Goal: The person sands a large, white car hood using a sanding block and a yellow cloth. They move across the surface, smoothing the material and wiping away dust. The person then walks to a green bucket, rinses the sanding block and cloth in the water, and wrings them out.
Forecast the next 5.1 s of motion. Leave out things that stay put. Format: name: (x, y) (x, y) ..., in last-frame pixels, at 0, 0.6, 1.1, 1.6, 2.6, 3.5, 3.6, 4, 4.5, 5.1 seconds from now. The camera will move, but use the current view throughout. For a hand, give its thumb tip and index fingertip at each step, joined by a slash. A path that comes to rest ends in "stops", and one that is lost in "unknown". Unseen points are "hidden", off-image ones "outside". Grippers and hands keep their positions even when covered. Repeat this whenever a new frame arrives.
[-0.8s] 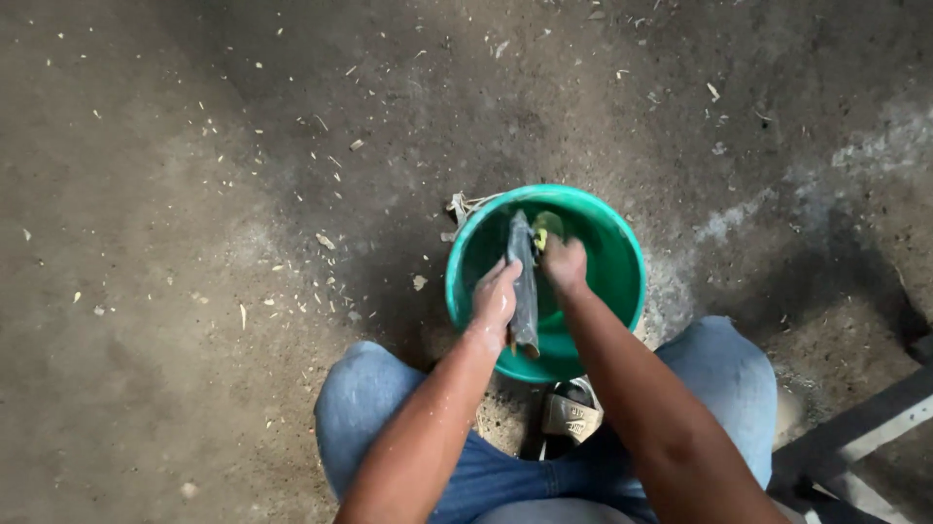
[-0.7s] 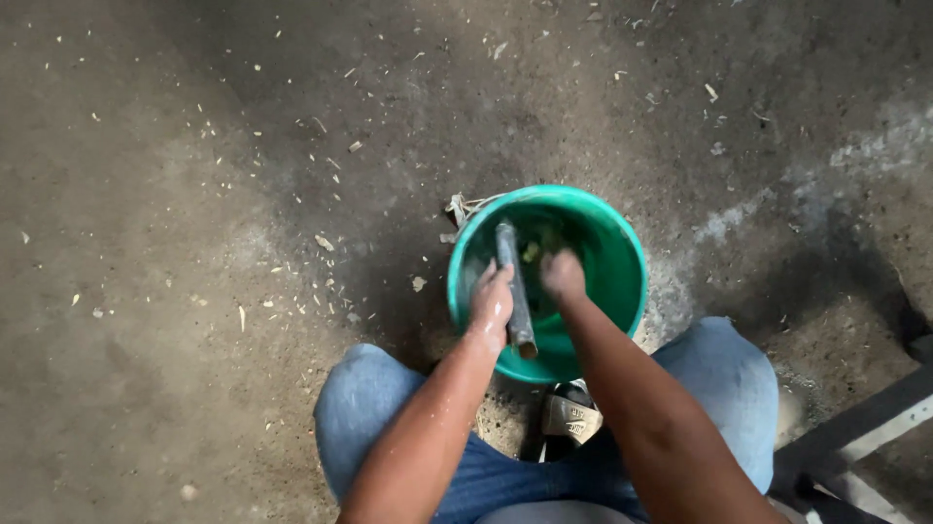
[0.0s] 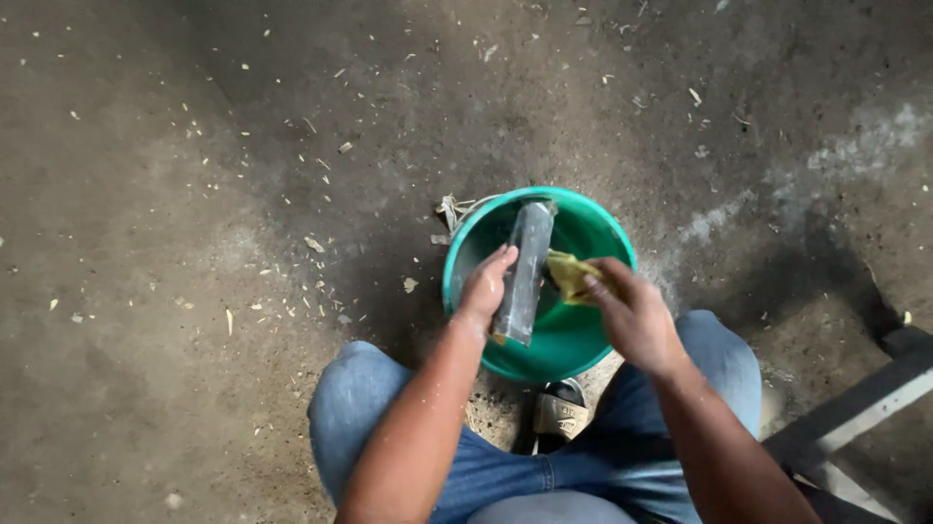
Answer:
sanding block wrapped in gray sandpaper: (523, 272) (526, 277) (528, 280) (535, 282) (526, 279) (525, 289) (534, 292) (529, 285) (525, 281) (536, 283)
left hand: (509, 252)/(513, 245) (506, 256)/(519, 245) (515, 265)/(523, 242) (524, 280)/(518, 248) (503, 275)/(510, 258) (538, 298)/(504, 256) (544, 301)/(510, 260) (545, 293)/(511, 260) (537, 291)/(504, 260) (511, 284)/(477, 254)
right hand: (586, 284)/(581, 273) (535, 273)/(544, 270) (544, 264)/(537, 257) (561, 251)/(524, 264) (549, 250)/(508, 258) (555, 256)/(518, 258) (558, 256)/(520, 258) (556, 264)/(527, 254) (559, 265)/(533, 245) (542, 270)/(531, 254)

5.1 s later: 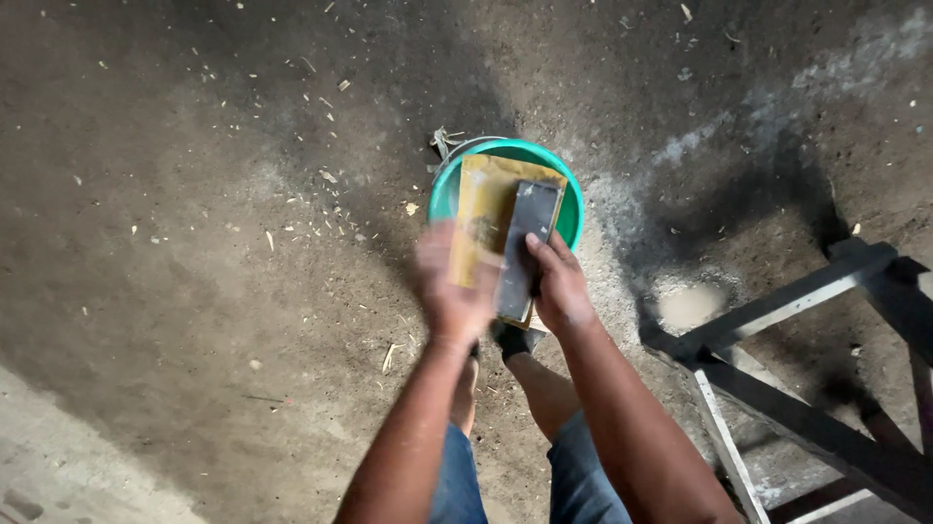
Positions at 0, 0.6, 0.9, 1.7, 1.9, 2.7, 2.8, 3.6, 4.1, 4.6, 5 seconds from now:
sanding block wrapped in gray sandpaper: (525, 250) (535, 231) (537, 237) (524, 239) (526, 241) (491, 267) (489, 267) (487, 269) (494, 277) (488, 303) (503, 493)
yellow cloth: hidden hidden hidden hidden hidden (538, 251) (545, 257) (531, 290) (526, 307) (535, 328) outside
left hand: (496, 252)/(464, 220) (532, 279)/(520, 240) (543, 285)/(525, 241) (521, 271)/(514, 230) (521, 267)/(517, 230) (473, 253)/(490, 231) (474, 255)/(483, 230) (463, 259)/(484, 230) (469, 264)/(486, 242) (452, 281)/(475, 271) (465, 484)/(501, 420)
right hand: (531, 238)/(523, 220) (537, 243)/(532, 218) (559, 240)/(527, 226) (530, 247)/(516, 232) (547, 246)/(525, 242) (542, 264)/(544, 245) (553, 273)/(557, 255) (509, 291)/(524, 271) (509, 313)/(525, 263) (513, 338)/(519, 291) outside/(552, 451)

